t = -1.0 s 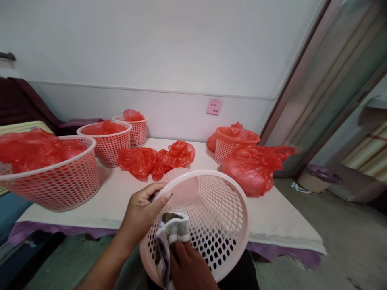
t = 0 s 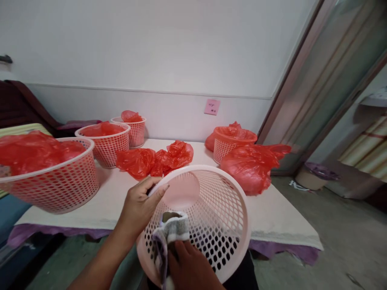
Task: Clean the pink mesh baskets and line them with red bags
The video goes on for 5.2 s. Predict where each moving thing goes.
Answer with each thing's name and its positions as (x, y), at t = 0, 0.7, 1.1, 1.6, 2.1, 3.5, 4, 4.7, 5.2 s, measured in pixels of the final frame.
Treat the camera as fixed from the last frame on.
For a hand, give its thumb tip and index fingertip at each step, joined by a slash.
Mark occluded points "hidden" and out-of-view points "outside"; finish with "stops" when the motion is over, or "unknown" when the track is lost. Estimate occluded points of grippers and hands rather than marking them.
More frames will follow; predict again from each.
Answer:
empty pink mesh basket: (195, 222) (199, 226) (202, 231) (207, 234) (212, 231) (211, 234) (213, 235) (214, 232) (200, 215)
striped cleaning cloth: (169, 238) (188, 224) (191, 220) (209, 217) (210, 229) hidden (198, 208) (193, 212) (175, 233)
left hand: (167, 184)/(167, 183) (160, 208)/(161, 202) (160, 217)/(164, 209) (167, 213)/(170, 205) (169, 215)/(170, 204) (166, 241)/(167, 223) (167, 239)/(168, 222) (168, 235)/(167, 219) (160, 214)/(154, 207)
right hand: (168, 266)/(167, 253) (197, 244)/(189, 239) (204, 233)/(197, 230) (217, 231)/(210, 227) (224, 248)/(213, 242) unknown

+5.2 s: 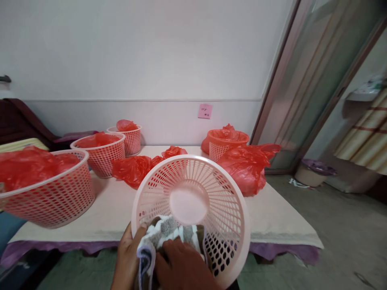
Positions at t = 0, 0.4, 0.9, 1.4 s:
empty pink mesh basket: (191, 219) (192, 212) (191, 197) (158, 188)
striped cleaning cloth: (166, 240) (172, 238) (191, 223) (242, 232)
left hand: (150, 221)/(146, 215) (143, 240)/(135, 216) (158, 232)/(165, 213) (168, 211)/(164, 220)
right hand: (156, 265)/(156, 263) (169, 262)/(165, 257) (190, 231)/(188, 229) (255, 239)/(247, 217)

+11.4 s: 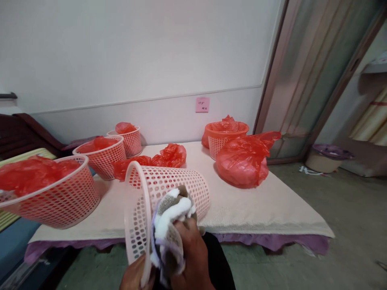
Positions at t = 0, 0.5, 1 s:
empty pink mesh basket: (164, 205) (160, 204) (154, 209)
striped cleaning cloth: (172, 230) (175, 222) (201, 203)
left hand: (155, 261)/(152, 263) (142, 233)/(140, 226) (126, 215)/(133, 207)
right hand: (176, 242)/(174, 217) (169, 244)/(172, 220) (193, 217)/(199, 200)

